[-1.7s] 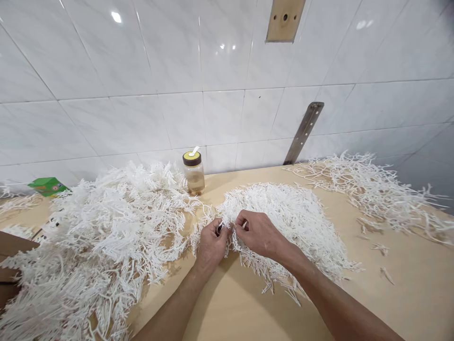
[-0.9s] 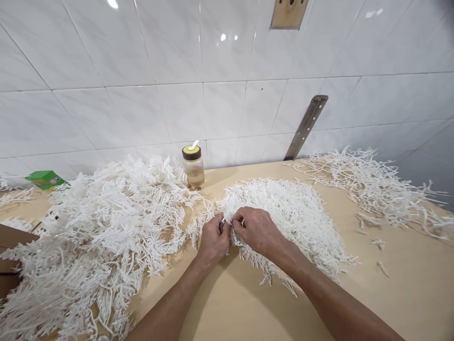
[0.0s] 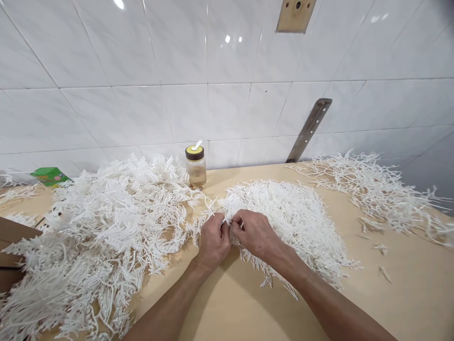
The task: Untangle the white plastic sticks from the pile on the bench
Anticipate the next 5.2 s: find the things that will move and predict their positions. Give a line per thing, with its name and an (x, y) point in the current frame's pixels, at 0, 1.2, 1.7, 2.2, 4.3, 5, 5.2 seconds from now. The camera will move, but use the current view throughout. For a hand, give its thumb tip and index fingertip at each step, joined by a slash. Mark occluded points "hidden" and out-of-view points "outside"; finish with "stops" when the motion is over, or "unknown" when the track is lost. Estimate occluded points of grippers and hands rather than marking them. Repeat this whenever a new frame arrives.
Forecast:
white plastic branched sprig: (228, 216) (226, 214) (224, 216) (221, 214) (223, 211) (219, 210) (219, 209)
left hand: (226, 225)/(225, 231) (230, 216)/(225, 228) (225, 222)/(220, 232) (222, 215)/(214, 226) (230, 213)/(222, 226) (227, 218)/(225, 209) (229, 218)/(225, 208)
right hand: (238, 223)/(236, 228) (238, 218)/(233, 224) (236, 224)/(238, 230) (235, 229)/(235, 233) (250, 214)/(248, 221) (236, 220)/(238, 225) (233, 222)/(240, 228)

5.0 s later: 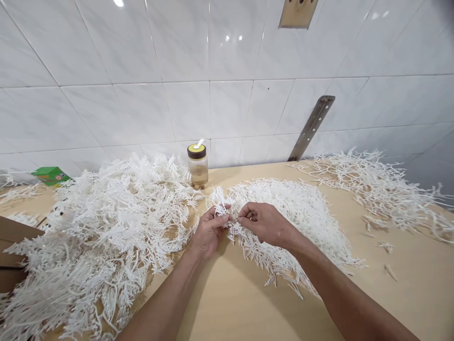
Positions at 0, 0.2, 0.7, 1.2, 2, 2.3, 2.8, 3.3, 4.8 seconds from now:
white plastic branched sprig: (223, 208) (223, 208) (219, 209) (222, 208) (222, 210) (224, 211) (227, 214) (228, 214) (232, 218)
left hand: (231, 216)/(229, 208) (233, 217)/(229, 207) (226, 209)/(224, 205) (232, 213)/(229, 216) (235, 215)/(234, 217) (236, 218)/(236, 218) (236, 219)/(233, 226) (237, 217)/(233, 225) (239, 218)/(237, 223)
right hand: (240, 219)/(242, 224) (237, 220)/(244, 226) (234, 218)/(239, 220) (243, 217)/(242, 221) (237, 212)/(242, 215) (236, 212)/(241, 213) (236, 217)/(236, 215) (240, 217)/(239, 220) (246, 215)/(241, 215)

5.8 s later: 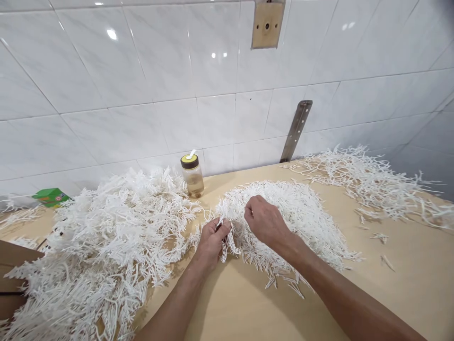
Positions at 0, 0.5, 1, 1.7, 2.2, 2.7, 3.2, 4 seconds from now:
white plastic branched sprig: (227, 222) (224, 220) (225, 218) (220, 217) (220, 217) (219, 214) (222, 215) (225, 217)
left hand: (232, 222)/(232, 227) (229, 219)/(228, 229) (233, 222)/(226, 234) (228, 218)/(227, 224) (229, 219)/(226, 223) (228, 221)/(227, 225) (232, 223)/(227, 231) (230, 225)/(227, 235)
right hand: (250, 211)/(247, 216) (233, 221)/(233, 226) (238, 220)/(237, 226) (234, 222)/(229, 225) (232, 224)/(233, 227) (233, 227)/(234, 233) (236, 223)/(236, 230) (238, 226)/(241, 235)

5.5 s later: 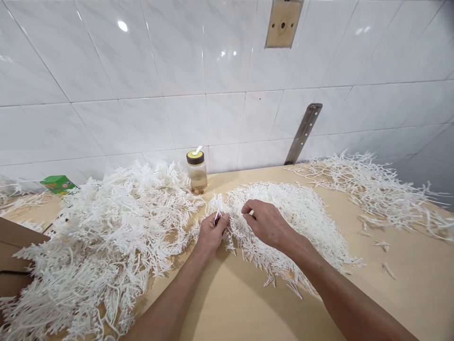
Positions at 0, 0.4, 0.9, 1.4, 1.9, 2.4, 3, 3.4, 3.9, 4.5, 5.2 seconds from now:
right hand: (248, 214)/(245, 217) (236, 219)/(237, 227) (234, 219)/(236, 225) (236, 226)/(238, 232) (236, 226)/(237, 232) (233, 241)/(236, 248) (245, 217)/(243, 220) (239, 222)/(237, 228) (239, 221)/(237, 229) (250, 211)/(249, 211) (234, 229)/(235, 232)

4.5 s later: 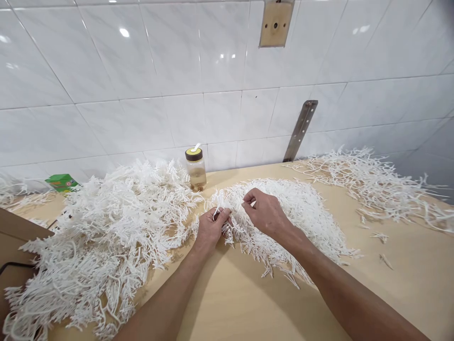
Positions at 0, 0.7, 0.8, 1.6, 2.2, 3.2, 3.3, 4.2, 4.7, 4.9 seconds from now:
white plastic branched sprig: (223, 208) (222, 205) (221, 206) (221, 207) (222, 209) (225, 214) (226, 214) (228, 215) stops
left hand: (231, 209)/(230, 221) (229, 210)/(225, 216) (228, 211)/(225, 217) (228, 210)/(226, 211) (232, 216)/(227, 208) (237, 218)/(230, 223) (237, 218)/(229, 223) (238, 220)/(230, 226) (241, 221)/(230, 227) (237, 217)/(227, 224)
right hand: (247, 204)/(247, 204) (231, 222)/(233, 225) (231, 223)/(235, 228) (235, 221)/(234, 220) (236, 213)/(232, 215) (235, 215)/(233, 214) (235, 215)/(234, 217) (238, 214)/(241, 222) (242, 216)/(242, 223) (239, 213)/(238, 220)

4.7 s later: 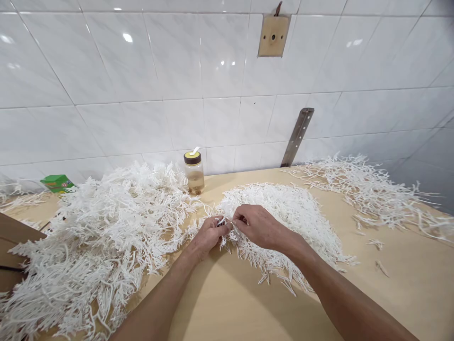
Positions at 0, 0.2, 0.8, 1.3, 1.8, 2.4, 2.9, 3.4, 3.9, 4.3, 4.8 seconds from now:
white plastic branched sprig: (228, 223) (226, 220) (222, 215) (223, 215) (219, 212) (217, 211) (215, 211) stops
left hand: (238, 225)/(227, 232) (235, 221)/(225, 229) (231, 218)/(225, 225) (232, 219)/(225, 225) (231, 217)/(228, 220) (228, 213)/(227, 216) (230, 221)/(226, 217) (231, 220)/(226, 221) (228, 224)/(223, 224) (229, 218)/(224, 225) (228, 216)/(224, 225)
right hand: (239, 220)/(239, 228) (237, 218)/(235, 224) (237, 211)/(236, 211) (233, 218)/(233, 225) (241, 207)/(239, 209) (231, 218)/(234, 225) (230, 219)/(234, 225) (234, 218)/(234, 226) (234, 219)/(232, 225) (236, 224)/(233, 225) (233, 227)/(232, 227)

